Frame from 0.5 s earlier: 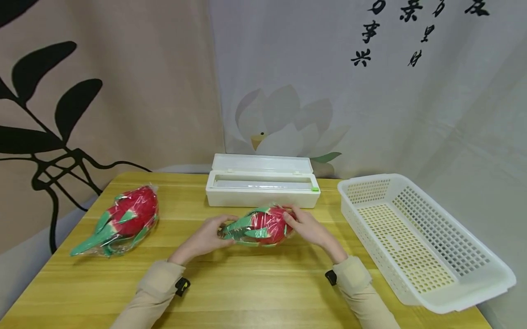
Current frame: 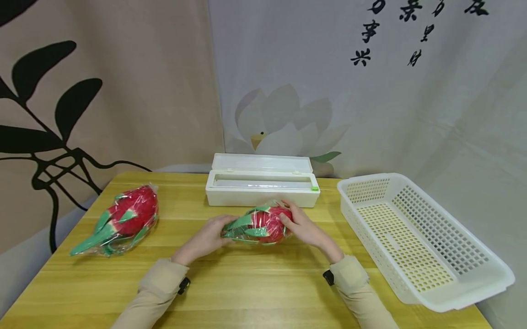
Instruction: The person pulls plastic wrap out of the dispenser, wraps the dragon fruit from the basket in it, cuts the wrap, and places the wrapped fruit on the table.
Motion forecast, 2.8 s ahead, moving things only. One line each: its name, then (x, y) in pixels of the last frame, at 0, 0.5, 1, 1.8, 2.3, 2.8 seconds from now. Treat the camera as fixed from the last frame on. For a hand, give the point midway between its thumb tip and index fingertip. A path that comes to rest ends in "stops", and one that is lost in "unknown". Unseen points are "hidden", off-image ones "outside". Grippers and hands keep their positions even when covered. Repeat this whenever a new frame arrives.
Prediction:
left hand: (233, 230) (235, 220) (235, 217) (234, 219) (224, 219) unknown

